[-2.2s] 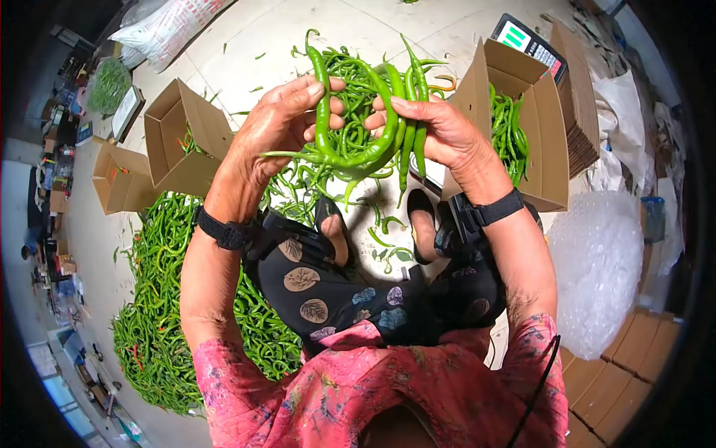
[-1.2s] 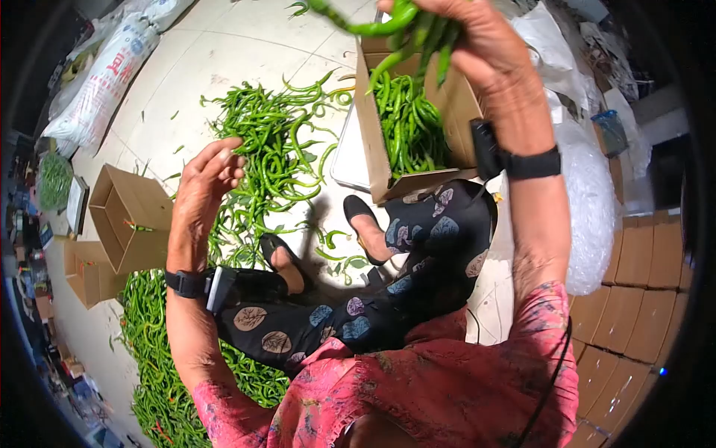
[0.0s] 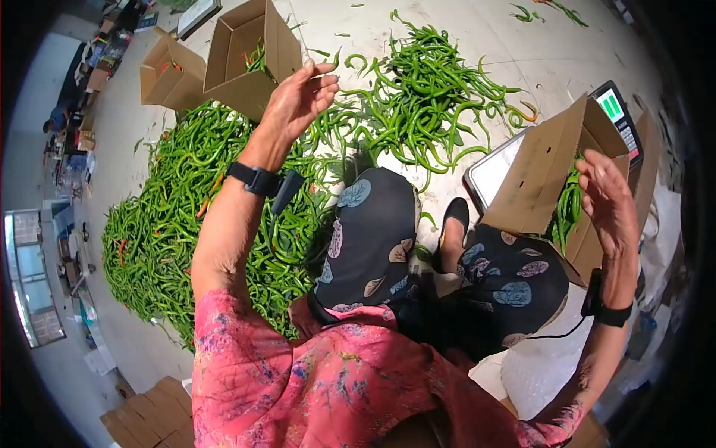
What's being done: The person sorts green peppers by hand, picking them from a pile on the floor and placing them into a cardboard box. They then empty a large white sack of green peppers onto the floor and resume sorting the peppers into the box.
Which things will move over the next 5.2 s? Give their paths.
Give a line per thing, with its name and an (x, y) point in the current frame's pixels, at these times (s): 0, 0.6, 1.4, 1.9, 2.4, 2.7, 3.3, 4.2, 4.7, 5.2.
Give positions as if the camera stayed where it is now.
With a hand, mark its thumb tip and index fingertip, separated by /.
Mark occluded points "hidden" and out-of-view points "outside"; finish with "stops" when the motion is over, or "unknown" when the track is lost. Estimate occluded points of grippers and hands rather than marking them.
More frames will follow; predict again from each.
bunch of green peppers: hidden hidden hidden hidden (361, 92) (358, 98) (396, 138) (404, 145) (380, 142) (388, 142)
left hand: (309, 62)/(332, 68) (385, 20)/(399, 30) (337, 76)/(334, 66) (329, 73)/(330, 69) (348, 93)/(356, 84) (347, 98)/(349, 88) (390, 130)/(397, 131) (325, 129)/(328, 125) (371, 161)/(373, 151) (351, 163)/(351, 158)
right hand: (599, 168)/(586, 156) (337, 119)/(325, 113) (374, 146)/(368, 149) (391, 141)/(387, 145) (397, 135)/(392, 136) (378, 127)/(372, 128) (381, 146)/(383, 143) (395, 150)/(391, 149) (375, 141)/(372, 137) (389, 141)/(382, 138)

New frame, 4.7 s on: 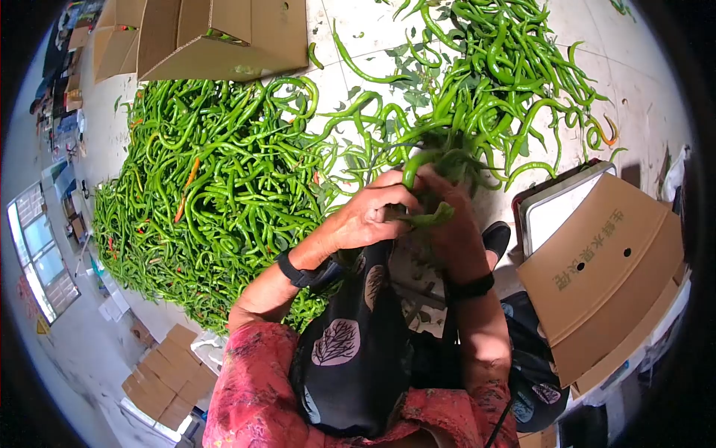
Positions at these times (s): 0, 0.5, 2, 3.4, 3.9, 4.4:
bunch of green peppers: (427, 190) (439, 182) (448, 198) (577, 433) outside (600, 412)
left hand: (407, 224)/(413, 209) (374, 221)/(374, 208) (360, 122)/(341, 109) unknown
right hand: (420, 191)/(416, 175) (441, 182)/(431, 169) (448, 206)/(445, 189) unknown

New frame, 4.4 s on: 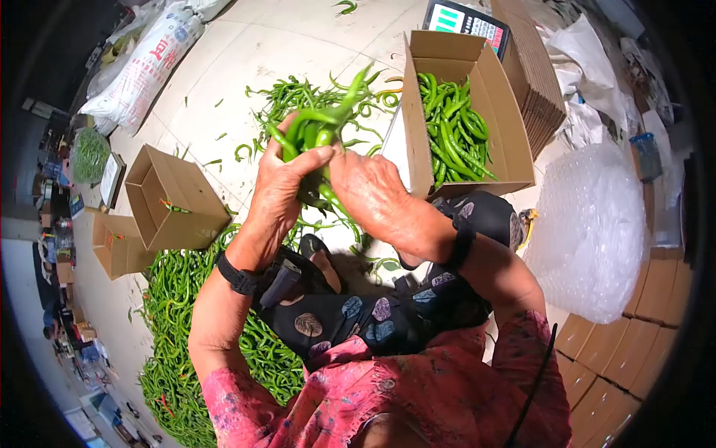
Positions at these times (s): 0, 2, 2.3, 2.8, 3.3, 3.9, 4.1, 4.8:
bunch of green peppers: hidden hidden hidden hidden (292, 206) (294, 203) (313, 195) (328, 200)
left hand: (329, 148)/(309, 118) (291, 325)/(293, 323) (281, 289)/(279, 286) (277, 228)/(271, 220) (289, 209)/(284, 207) (287, 210)/(293, 196) (274, 201)/(302, 197) (309, 219)/(315, 214)
right hand: (348, 176)/(340, 148) (465, 75)/(461, 72) (493, 76)/(484, 76) (345, 207)/(338, 198) (346, 243)/(339, 243) (296, 202)/(292, 198) (309, 179)/(298, 181) (324, 190)/(317, 186)

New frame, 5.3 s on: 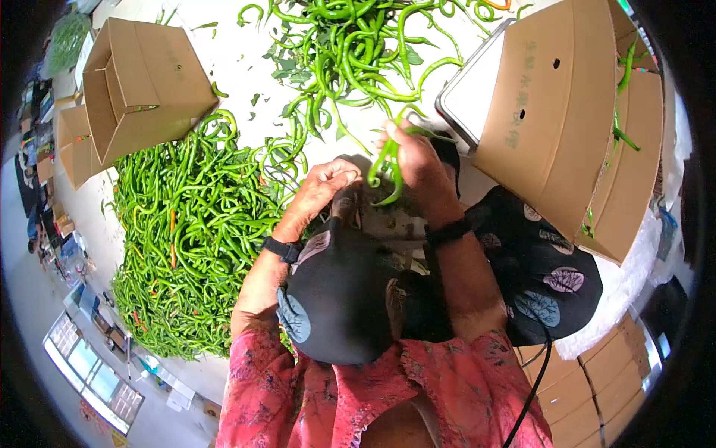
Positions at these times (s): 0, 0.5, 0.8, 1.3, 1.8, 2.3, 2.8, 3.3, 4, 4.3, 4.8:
bunch of green peppers: (390, 155) (409, 173) (394, 163) (391, 154) (386, 149) (382, 147) (367, 150) (389, 135) (372, 119) (376, 117) (486, 127)
left hand: (355, 174)/(358, 175) (345, 126)/(335, 131) (379, 171)/(385, 173) (313, 119)/(304, 121) (336, 129)/(336, 137) (305, 132)/(311, 139) (361, 186)/(366, 193) (291, 149)/(282, 144) (300, 144)/(301, 136) (356, 158)/(349, 124) (365, 186)/(419, 60)
right hand: (388, 130)/(378, 128) (411, 151)/(410, 150) (386, 157)/(379, 154) (391, 147)/(384, 143) (381, 150)/(378, 141) (375, 148)/(376, 141) (356, 158)/(355, 153) (389, 141)/(384, 136) (374, 132)/(349, 116) (365, 130)/(344, 99) (511, 193)/(476, 117)

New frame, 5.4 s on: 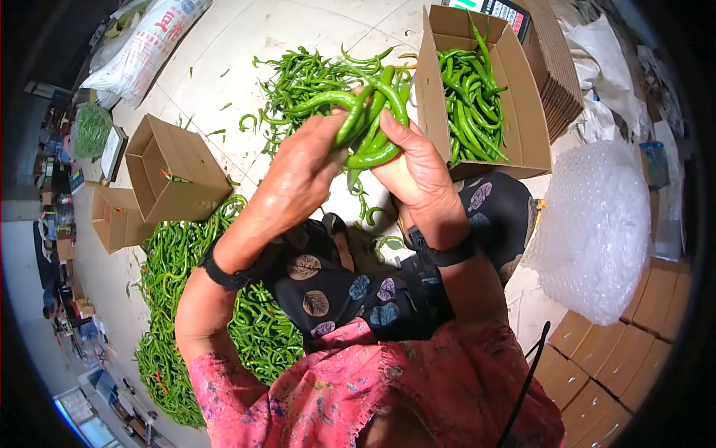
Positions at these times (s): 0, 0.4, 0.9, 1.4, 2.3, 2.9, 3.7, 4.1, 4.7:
bunch of green peppers: (367, 121) (407, 142) (418, 159) (408, 176) (454, 113) (500, 125) (480, 116) stops
long green pepper: (482, 47) (482, 47) (482, 47) (482, 47) (482, 47) (482, 47) (482, 47) (482, 47) (465, 40)
left hand: (343, 152)/(352, 118) (346, 130)/(353, 133) (359, 161)/(380, 158) (336, 153)/(336, 142) (444, 177)/(456, 133) (355, 146)/(357, 142) (366, 140)/(364, 138) (380, 151)/(376, 150) (372, 138)/(374, 138)
right hand: (387, 110)/(366, 91) (429, 133)/(399, 89) (448, 154)/(394, 92) (414, 182)/(377, 133) (460, 117)/(447, 93) (525, 108)/(521, 105) (558, 115)/(551, 113) (505, 115)/(499, 108) (476, 62)/(481, 54)

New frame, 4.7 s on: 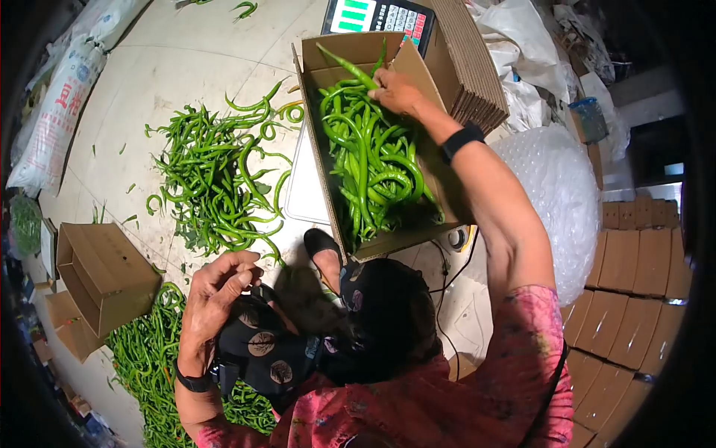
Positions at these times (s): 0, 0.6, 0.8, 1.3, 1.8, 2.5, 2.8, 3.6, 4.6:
long green pepper: (352, 69) (371, 73) hidden hidden hidden hidden hidden hidden hidden
bunch of green peppers: hidden hidden hidden hidden hidden hidden hidden (242, 259) (146, 321)
left hand: (250, 274)/(255, 262) (248, 278)/(253, 266) (245, 276)/(252, 263) (223, 281)/(229, 268) (210, 309)/(209, 302) (220, 255)/(211, 242) (210, 282)/(207, 275) (238, 268)/(233, 254) (144, 333)/(159, 295)
right hand: (368, 96)/(374, 82) (372, 91)/(376, 87) (378, 67)/(378, 63) (394, 88)/(389, 83) (313, 333)/(301, 312) (274, 274)/(276, 275) (287, 260)/(292, 258) (265, 268)/(265, 268) (194, 320)/(173, 317)

